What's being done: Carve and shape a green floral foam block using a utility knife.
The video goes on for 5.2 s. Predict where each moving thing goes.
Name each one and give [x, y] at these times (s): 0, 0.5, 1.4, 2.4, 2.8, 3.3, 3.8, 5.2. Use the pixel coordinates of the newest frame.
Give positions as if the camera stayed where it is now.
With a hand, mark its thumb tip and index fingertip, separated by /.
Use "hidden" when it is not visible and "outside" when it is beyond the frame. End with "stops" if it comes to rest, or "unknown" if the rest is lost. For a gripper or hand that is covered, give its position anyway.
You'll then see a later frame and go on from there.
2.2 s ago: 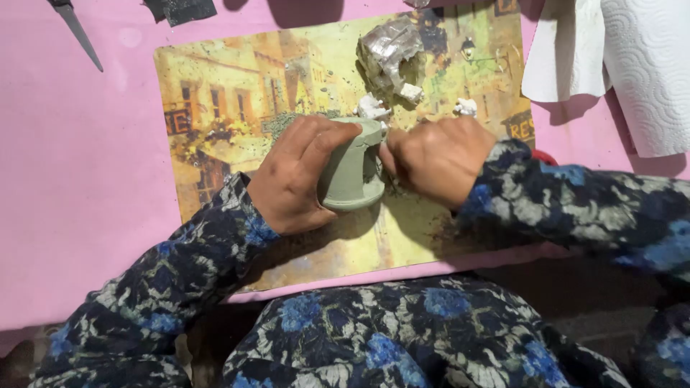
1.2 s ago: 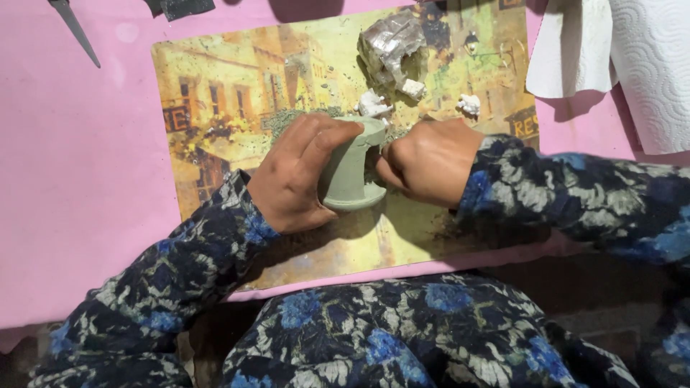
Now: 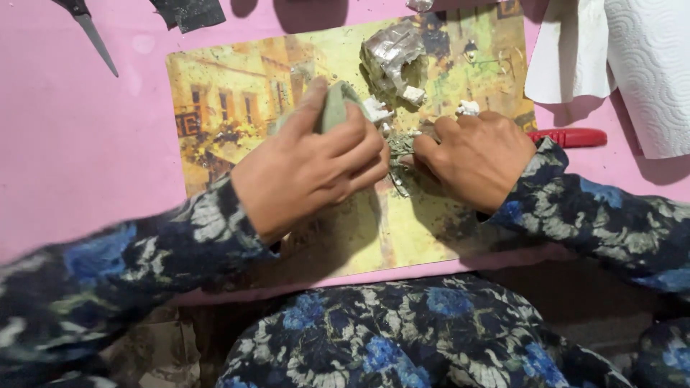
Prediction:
green carved foam cylinder: [332, 110] [316, 102] [329, 172] [345, 179] [351, 178] [355, 178] stops
red utility knife: [555, 138] [553, 143] [564, 174] [385, 193] hidden hidden hidden hidden
left hand: [338, 163]/[380, 140] [330, 164]/[380, 133] [327, 219]/[311, 147] [332, 223]/[343, 161] [347, 219]/[355, 158] [345, 216]/[355, 155] [351, 218]/[358, 155] [347, 209]/[356, 149]
right hand: [425, 160]/[437, 148] [427, 159]/[435, 150] [401, 175]/[433, 176] [421, 225]/[418, 201] [388, 176]/[414, 171] [386, 182]/[406, 177] [386, 181]/[414, 171] [387, 168]/[417, 173]

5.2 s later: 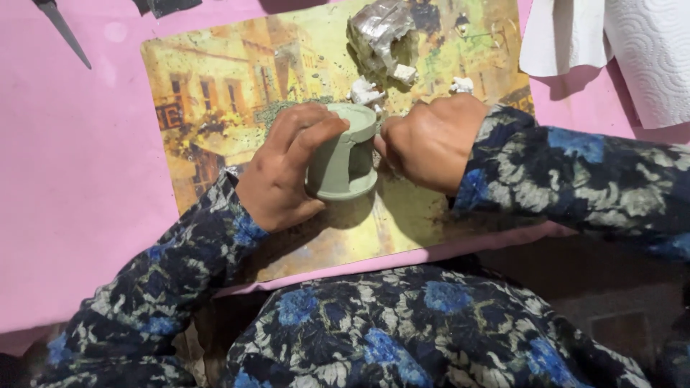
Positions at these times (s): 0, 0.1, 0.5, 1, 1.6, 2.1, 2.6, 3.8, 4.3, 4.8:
green carved foam cylinder: [344, 154] [344, 153] [344, 156] [336, 158] [331, 163] [338, 163] stops
red utility knife: hidden hidden hidden [383, 154] [543, 182] [532, 172] [534, 173] [536, 162] [527, 162] [521, 149]
left hand: [337, 189]/[341, 123] [335, 188]/[344, 124] [337, 195]/[344, 130] [329, 201]/[326, 135] [361, 215]/[313, 155] [351, 197]/[328, 159] [359, 208]/[326, 150] [361, 206]/[330, 151] [359, 210]/[331, 151] [358, 211]/[328, 153]
right hand: [378, 143]/[411, 146] [378, 158]/[408, 159] [380, 163]/[405, 162] [408, 166]/[445, 168] [410, 211]/[397, 180] [388, 208]/[403, 198] [388, 204]/[404, 188] [395, 194]/[409, 178] [391, 206]/[393, 179] [386, 196]/[393, 169]

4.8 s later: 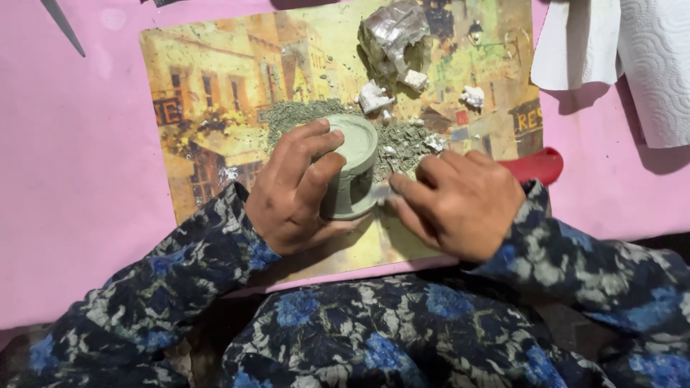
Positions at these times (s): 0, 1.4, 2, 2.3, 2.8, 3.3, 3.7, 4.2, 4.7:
green carved foam cylinder: [350, 166] [328, 156] [339, 149] [349, 151] [346, 151] [347, 152] [350, 152] [349, 152] [358, 152]
red utility knife: [530, 168] [391, 140] [555, 174] [547, 170] [546, 166] [539, 168] [536, 179] [545, 165] [575, 166]
left hand: [364, 217]/[342, 159] [329, 209]/[307, 126] [353, 199]/[330, 107] [366, 193]/[338, 113] [357, 182]/[337, 118] [361, 183]/[340, 119] [350, 187]/[343, 120] [370, 176]/[343, 119] [356, 186]/[352, 121]
right hand: [393, 204]/[401, 177] [408, 138]/[443, 156] [376, 155]/[414, 160] [376, 149]/[411, 154] [383, 147]/[418, 152] [378, 161]/[410, 162] [377, 170]/[409, 170] [383, 159]/[419, 161] [391, 156]/[429, 153]

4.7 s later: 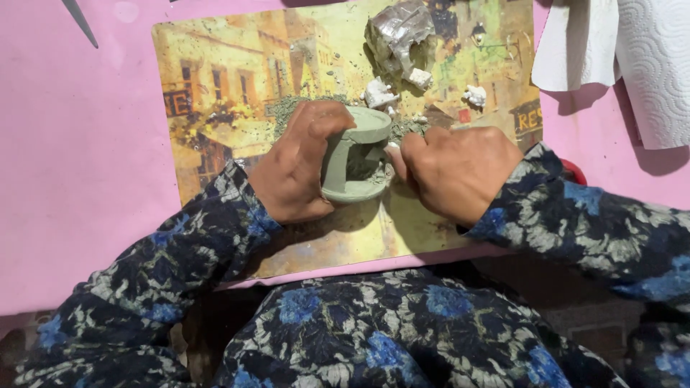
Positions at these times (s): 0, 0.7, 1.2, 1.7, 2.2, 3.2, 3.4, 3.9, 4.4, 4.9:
green carved foam cylinder: [357, 155] [366, 156] [370, 151] [374, 150] [373, 152] [327, 106] [328, 101] [306, 91] [281, 83] [319, 122]
red utility knife: [572, 172] [579, 179] [582, 171] [582, 163] [574, 161] [584, 156] [588, 164] [596, 168] [600, 168] [418, 135]
left hand: [355, 190]/[352, 124] [350, 199]/[362, 125] [376, 186]/[362, 110] [373, 184]/[371, 114] [372, 185]/[372, 119] [327, 137]/[395, 129] [280, 118]/[357, 124] [253, 103]/[348, 110] [257, 133]/[353, 87] [346, 166]/[286, 82]
right hand: [391, 160]/[428, 158] [399, 160]/[435, 158] [406, 156]/[439, 153] [403, 158]/[436, 152] [397, 160]/[431, 167] [422, 165]/[455, 156] [425, 166]/[457, 162] [428, 166]/[459, 166] [428, 159]/[461, 159] [431, 143]/[457, 156]

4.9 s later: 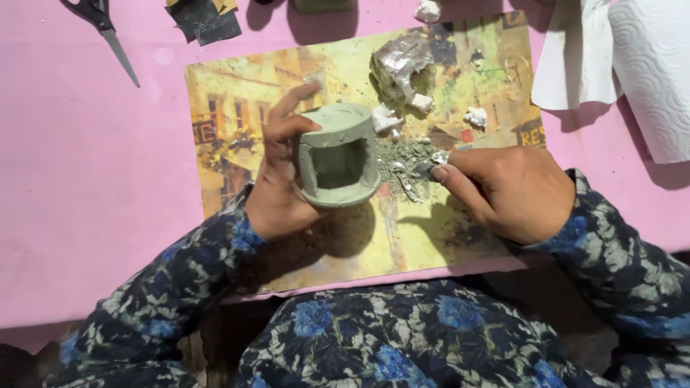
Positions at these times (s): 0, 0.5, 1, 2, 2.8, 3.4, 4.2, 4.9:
green carved foam cylinder: [337, 156] [338, 172] [327, 164] [322, 169] [301, 162] [304, 156] [303, 155] [295, 154]
red utility knife: [428, 167] [404, 155] [400, 170] [388, 182] [378, 152] [515, 171] [501, 188] [367, 169]
left hand: [361, 195]/[310, 123] [358, 213]/[320, 136] [353, 209]/[299, 131] [319, 230]/[296, 97] [331, 210]/[301, 119] [334, 194]/[289, 114] [333, 185]/[283, 117] [338, 196]/[271, 96]
right hand: [440, 175]/[466, 187] [417, 156]/[440, 171] [390, 214]/[403, 146] [397, 186]/[372, 144] [393, 149]/[419, 163] [372, 150]/[403, 167] [357, 171]/[388, 181] [384, 188]/[396, 176]

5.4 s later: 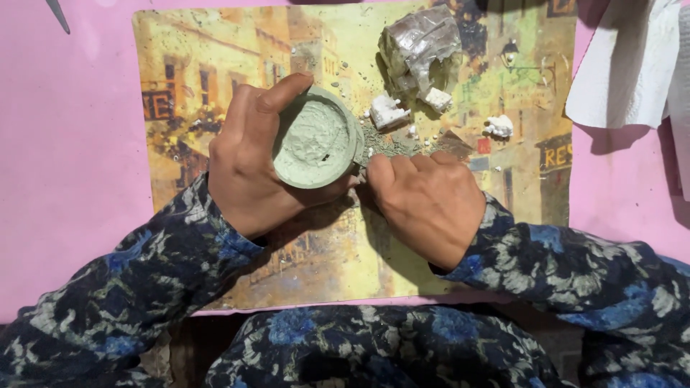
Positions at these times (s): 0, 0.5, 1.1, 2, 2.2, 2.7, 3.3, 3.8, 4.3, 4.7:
green carved foam cylinder: [317, 138] [297, 131] [317, 157] [341, 204] stops
red utility knife: [362, 164] [387, 145] [392, 123] [548, 234] [536, 232] [532, 227] [535, 220] [534, 216] [392, 192] [385, 196]
left hand: [350, 169]/[302, 76] [332, 182]/[288, 66] [338, 209]/[289, 100] [370, 255]/[310, 170] [372, 260]/[314, 170] [380, 263]/[322, 170] [378, 254]/[321, 169] [371, 246]/[323, 170] [368, 241]/[321, 166] [364, 252]/[324, 165]
right hand: [391, 189]/[398, 184] [399, 161]/[421, 182] [405, 137]/[403, 149] [411, 241]/[437, 243] [396, 241]/[419, 234] [392, 237]/[412, 225] [392, 226]/[416, 219] [391, 220]/[417, 217] [406, 198]/[430, 200] [389, 197]/[417, 201]

